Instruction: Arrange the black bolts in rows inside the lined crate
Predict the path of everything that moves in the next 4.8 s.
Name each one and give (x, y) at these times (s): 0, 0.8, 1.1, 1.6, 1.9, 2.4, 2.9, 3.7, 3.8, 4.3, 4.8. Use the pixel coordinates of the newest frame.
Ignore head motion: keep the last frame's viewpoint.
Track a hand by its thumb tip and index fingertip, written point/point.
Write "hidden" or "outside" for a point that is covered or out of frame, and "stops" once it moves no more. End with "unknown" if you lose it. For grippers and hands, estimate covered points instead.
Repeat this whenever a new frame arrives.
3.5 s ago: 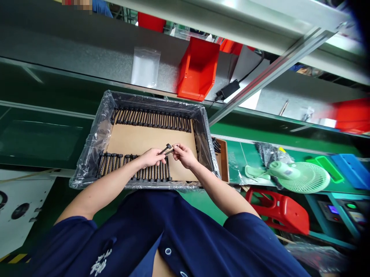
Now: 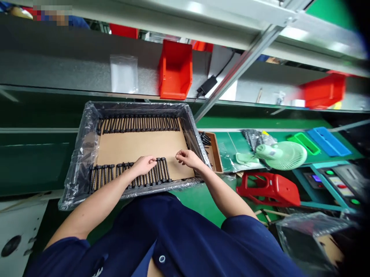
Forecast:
bunch of black bolts: hidden hidden hidden (205, 152) (213, 145) (171, 148) (138, 152) (132, 149) (133, 149) (139, 152) (141, 152)
left hand: (156, 162)/(157, 162) (140, 149)/(135, 147) (149, 169)/(142, 167) (148, 176)/(142, 174) (154, 174)/(147, 172) (180, 161)/(176, 150) (150, 154)/(148, 151) (143, 147)/(141, 147) (144, 147)/(142, 148) (150, 153)/(147, 153) (151, 156)/(149, 154)
right hand: (176, 157)/(178, 158) (209, 158)/(209, 158) (202, 156)/(205, 148) (205, 154)/(204, 152) (212, 147)/(211, 147) (176, 158)/(174, 158) (145, 159)/(147, 163) (171, 170)/(172, 168) (170, 171)/(172, 170) (170, 170)/(172, 172) (173, 175)/(177, 171)

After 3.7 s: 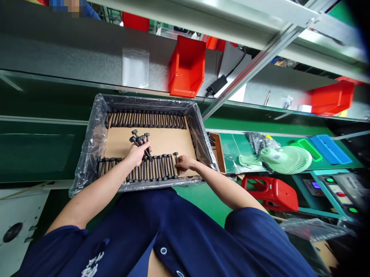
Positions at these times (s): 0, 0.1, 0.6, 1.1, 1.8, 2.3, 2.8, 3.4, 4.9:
bunch of black bolts: (140, 143) (141, 143) (147, 146) (148, 146) (163, 146) (157, 147) (157, 146) (158, 145) (162, 148)
black bolt: hidden hidden hidden hidden (179, 146) (181, 165) (185, 155) (185, 148) (178, 167)
left hand: (152, 141)/(149, 142) (153, 141)/(150, 142) (159, 147)/(154, 148) (159, 151)/(156, 149) (175, 152)/(173, 150) (168, 151)/(166, 149) (170, 151)/(167, 149) (169, 151)/(165, 149) (172, 157)/(169, 155)
right hand: (176, 167)/(177, 165) (175, 168)/(177, 167) (175, 166)/(177, 169) (178, 172)/(183, 168) (179, 142)/(178, 147) (176, 162)/(181, 157) (183, 150)/(184, 146) (184, 149)/(182, 143) (175, 148)/(178, 150)

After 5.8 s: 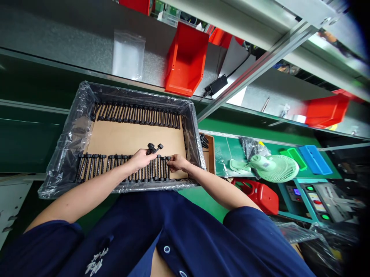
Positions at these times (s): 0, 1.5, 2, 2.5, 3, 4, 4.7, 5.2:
black bolt: hidden hidden hidden (178, 159) (175, 166) (175, 167) stops
black bolt: hidden hidden hidden (151, 152) (154, 153) (154, 153) (158, 157) (184, 147)
left hand: (159, 154)/(154, 160) (156, 152)/(155, 156) (164, 161)/(160, 165) (161, 156)/(160, 158) (160, 157)/(158, 163) (159, 155)/(156, 163) (165, 163)/(160, 169) (160, 165)/(159, 167)
right hand: (166, 163)/(171, 161) (173, 176)/(175, 178) (158, 157)/(156, 156) (174, 151)/(176, 150) (170, 157)/(175, 157) (170, 159)/(174, 159) (160, 156)/(160, 152) (187, 147)/(185, 145)

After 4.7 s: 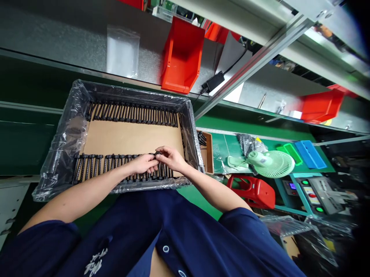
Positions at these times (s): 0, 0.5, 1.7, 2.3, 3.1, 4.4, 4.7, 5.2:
black bolt: (155, 155) (181, 145) (174, 166) (174, 167) (174, 167) hidden hidden hidden
bunch of black bolts: hidden hidden hidden hidden (191, 156) (167, 138) (155, 135) (154, 137)
left hand: (162, 162)/(157, 168) (157, 164)/(157, 166) (155, 163)/(154, 163) (150, 151)/(147, 150) (143, 154)/(137, 154) (184, 147)/(175, 138) (166, 141)/(160, 137) (167, 144)/(162, 142)
right hand: (157, 155)/(157, 150) (185, 145)/(182, 143) (178, 172)/(176, 176) (209, 155)/(208, 152) (192, 163)/(195, 151) (166, 151)/(165, 138) (161, 146)/(156, 138) (162, 142)/(163, 143)

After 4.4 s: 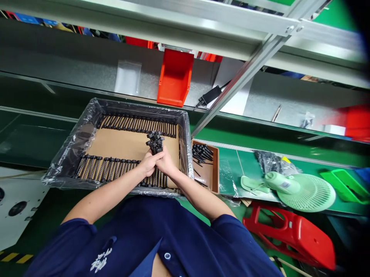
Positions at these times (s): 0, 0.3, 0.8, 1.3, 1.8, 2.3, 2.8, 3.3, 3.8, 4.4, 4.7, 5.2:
bunch of black bolts: (155, 145) (144, 141) (145, 144) (145, 142) (149, 144) (151, 144) (152, 147) (149, 144) (149, 143) (151, 145) (151, 145) (156, 152)
black bolt: hidden hidden (152, 147) (173, 166) (173, 173) (169, 173) (164, 176) (164, 176) hidden hidden hidden hidden
black bolt: hidden hidden hidden hidden hidden hidden (158, 150) (172, 170) (175, 174) (172, 176) (172, 177) (159, 178)
left hand: (167, 154)/(164, 146) (152, 147)/(150, 143) (154, 151)/(152, 148) (152, 151)/(149, 149) (155, 155)/(152, 152) (156, 156)/(153, 154) (156, 159)/(158, 155) (153, 156)/(151, 154) (154, 156)/(151, 154) (155, 158)/(152, 155) (154, 159)/(152, 155) (156, 168)/(162, 160)
right hand: (153, 157)/(155, 146) (148, 151)/(145, 144) (150, 148)/(153, 150) (173, 167)/(175, 163) (172, 171)/(173, 165) (168, 162)/(169, 159) (156, 152)/(162, 151) (172, 170)/(172, 172) (173, 183)/(174, 185) (170, 181)/(172, 185) (172, 176)/(171, 177) (156, 157)/(158, 156)

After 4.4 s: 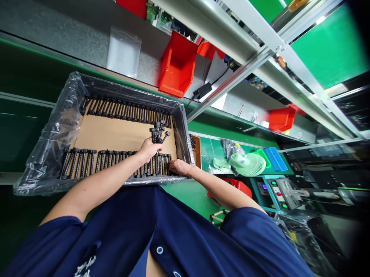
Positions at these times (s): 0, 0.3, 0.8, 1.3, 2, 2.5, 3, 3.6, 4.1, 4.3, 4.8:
bunch of black bolts: (158, 135) (159, 135) (167, 141) (163, 138) (159, 136) (161, 136) (161, 137) (167, 142) (159, 136) stops
black bolt: hidden hidden hidden (172, 143) (175, 153) (175, 161) (175, 162) hidden hidden hidden hidden
black bolt: hidden hidden hidden hidden hidden hidden hidden (174, 139) (175, 160) (177, 162) (176, 163)
left hand: (163, 148)/(160, 145) (163, 149)/(160, 145) (168, 157)/(173, 150) (169, 153)/(168, 148) (165, 150)/(162, 146) (164, 152)/(162, 148) (165, 153)/(162, 150) (170, 156)/(169, 153) (165, 150)/(162, 148) stops
right hand: (171, 169)/(172, 172) (174, 164)/(172, 165) (169, 146)/(167, 146) (169, 146)/(170, 147) (176, 154)/(175, 150) (175, 158)/(174, 155) (175, 158)/(173, 156) (171, 144)/(169, 145) (177, 162)/(177, 165) (177, 166)/(177, 169) (177, 166)/(176, 169)

